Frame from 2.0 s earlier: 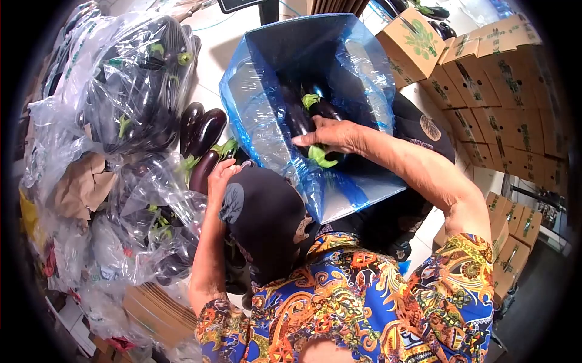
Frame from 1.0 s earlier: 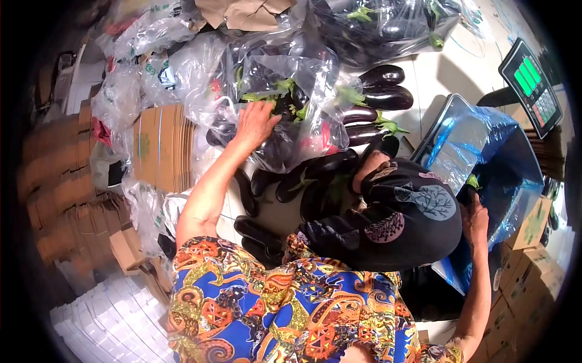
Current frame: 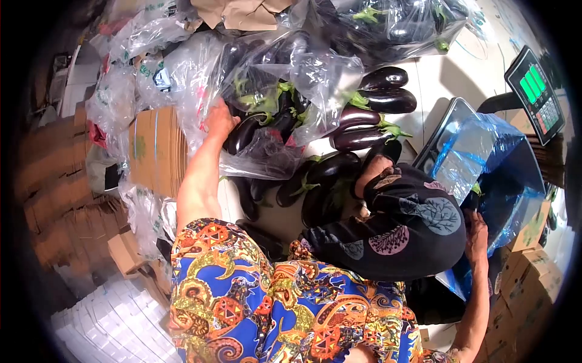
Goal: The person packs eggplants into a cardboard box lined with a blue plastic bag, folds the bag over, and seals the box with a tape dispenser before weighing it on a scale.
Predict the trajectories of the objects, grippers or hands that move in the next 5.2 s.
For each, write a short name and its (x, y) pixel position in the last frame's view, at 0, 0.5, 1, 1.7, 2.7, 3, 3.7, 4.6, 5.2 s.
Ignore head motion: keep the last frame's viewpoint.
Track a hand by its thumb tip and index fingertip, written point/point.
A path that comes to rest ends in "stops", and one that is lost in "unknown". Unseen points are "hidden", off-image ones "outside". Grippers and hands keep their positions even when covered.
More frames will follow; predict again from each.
curved eggplant with a small nick: (227, 104) (208, 127) (274, 151) (550, 264) (510, 300) (507, 303) (498, 301) (290, 192) (287, 206)
left hand: (237, 119)/(222, 100) (191, 107)/(217, 106) (238, 128)/(292, 115) (541, 260)/(553, 224) (510, 280)/(511, 271) (505, 289)/(509, 278) (516, 296)/(521, 272) (286, 200)/(289, 175) (280, 108)/(254, 91)
right hand: (461, 225)/(466, 210) (460, 221)/(463, 207) (469, 227)/(472, 213) (504, 265)/(524, 245) (469, 295)/(500, 311) (470, 297)/(496, 316) (486, 309)/(481, 281) (449, 274)/(450, 269) (434, 287)/(442, 273)

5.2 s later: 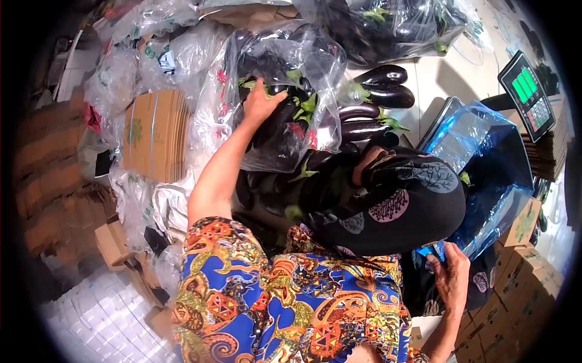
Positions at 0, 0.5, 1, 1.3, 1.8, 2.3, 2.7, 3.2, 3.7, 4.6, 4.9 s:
plump dark purple eggplant: (264, 73) (258, 106) (296, 187) stops
eggplant with a brown-scarred tip: hidden hidden hidden (266, 61) (279, 61) (313, 105) (397, 88) (357, 112) (328, 144) (329, 130) (329, 130)
left hand: (283, 94)/(260, 78) (228, 119)/(253, 113) (282, 173)/(287, 159) (282, 72)/(274, 57) (290, 62)/(284, 56) (258, 93)/(310, 120) (351, 58)/(405, 101) (345, 108)/(358, 123) (327, 161)/(321, 131) (231, 66)/(221, 59) (233, 75)/(218, 61)
right hand: (431, 258)/(438, 244) (438, 261)/(447, 236) (446, 231)/(450, 218) (450, 220)/(449, 205) (450, 222)/(451, 207) (452, 221)/(453, 205) (460, 239)/(465, 225) (455, 237)/(460, 222) (452, 214)/(449, 201) (453, 193)/(454, 175) (453, 196)/(456, 175)

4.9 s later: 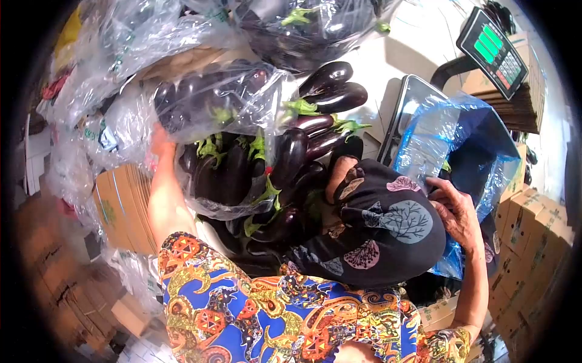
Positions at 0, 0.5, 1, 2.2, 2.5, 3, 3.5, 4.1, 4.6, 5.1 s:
glossy long-stemmed eggplant: hidden hidden (169, 122) (523, 205) (525, 215) (512, 225) (488, 213) (453, 181) (449, 178) (454, 174)
left hand: (177, 130)/(157, 121) (175, 138)/(158, 119) (177, 132)/(164, 128) (493, 260)/(470, 207) (507, 240)/(508, 202) (533, 201)/(523, 149) (518, 184)/(506, 171) (478, 169)/(471, 155) (459, 170)/(466, 152) (452, 180)/(464, 162)
right hand: (432, 205)/(430, 182) (426, 200)/(425, 178) (424, 203)/(420, 177) (552, 207)/(537, 169) (548, 209)/(536, 177) (525, 197)/(512, 182) (513, 198)/(488, 180) (459, 165)/(467, 164) (441, 159)/(466, 152) (451, 171)/(474, 162)

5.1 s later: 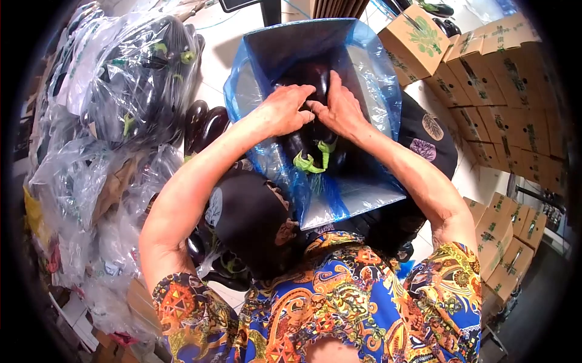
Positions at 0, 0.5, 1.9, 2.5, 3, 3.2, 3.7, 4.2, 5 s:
glossy long-stemmed eggplant: (318, 104) (287, 108) stops
slender dark eggplant: hidden hidden (201, 252) (211, 207) (233, 199) stops
large thick purple eggplant: hidden hidden hidden hidden hidden hidden (147, 220) (149, 224) (155, 236)
open clear plastic bag of eggplants: (151, 232) (151, 232) (151, 232) (151, 232) (149, 227) (166, 221) stops
left hand: (310, 114)/(312, 86) (197, 160)/(206, 144) (184, 243)/(177, 234) (210, 217)/(192, 207) (96, 217)/(97, 211) (137, 207)/(138, 207) (156, 218)/(145, 220) (157, 224)/(149, 221) (152, 264)/(158, 249)
right hand: (312, 104)/(338, 71) (317, 106)/(313, 74) (339, 120)/(328, 99) (340, 116)/(329, 94) (339, 116)/(329, 97) (344, 112)/(334, 93) (343, 106)/(336, 89) (339, 114)/(331, 93) (321, 123)/(315, 106)

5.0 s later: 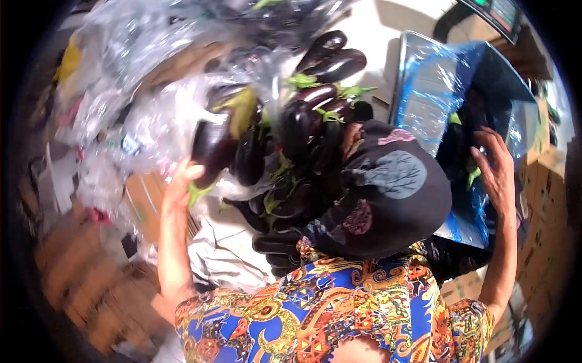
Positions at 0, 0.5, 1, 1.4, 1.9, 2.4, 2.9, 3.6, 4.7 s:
large thick purple eggplant: (218, 138) (393, 84) (437, 111) (437, 104) (409, 114) (409, 120) (412, 123) (417, 127) (419, 126)
blue plastic liner bag: (464, 127) (464, 127) (464, 127) (464, 127) (464, 127) (464, 127) (464, 127) (464, 127) (450, 120)
left hand: (198, 170)/(210, 154) (336, 124)/(377, 42) (432, 57)/(482, 71) (466, 48)/(447, 18) (461, 79)/(444, 65) (451, 95)/(430, 63) (448, 93)/(426, 57) (452, 129)/(458, 111) (419, 22)/(413, 15)
right hand: (476, 151)/(478, 134) (512, 96)/(458, 78) (507, 169)/(471, 117) (498, 184)/(475, 122) (447, 144)/(441, 121) (452, 145)/(451, 129) (452, 154)/(451, 137) (488, 139)/(496, 125) (510, 91)/(508, 85)

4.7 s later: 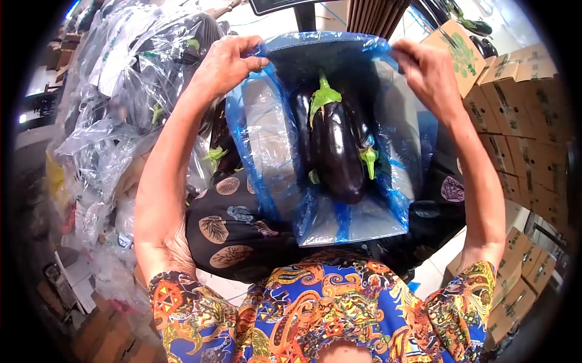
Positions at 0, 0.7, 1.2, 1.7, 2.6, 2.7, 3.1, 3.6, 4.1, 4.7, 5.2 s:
blue plastic liner bag: (332, 141) (334, 151) (345, 165) (345, 168) (321, 149) (316, 143) (310, 124) (333, 142) (328, 135) (337, 150) (331, 140)
left hand: (264, 62)/(259, 57) (272, 101)/(266, 67) (319, 145)/(317, 125) (286, 212)/(286, 218) (323, 189)/(337, 178) (310, 173)/(320, 161) (377, 148)/(404, 122) (289, 158)/(293, 151) (375, 156)/(383, 149) (339, 127)/(353, 118) (339, 85)/(337, 79)
right hand: (396, 55)/(392, 49) (408, 126)/(417, 102) (404, 168)/(407, 151) (394, 229)/(387, 229) (336, 176)/(326, 158) (335, 171)/(325, 161) (319, 173)/(313, 161) (373, 133)/(359, 123) (338, 121)/(332, 117) (353, 152)/(345, 137) (346, 116)/(342, 99)

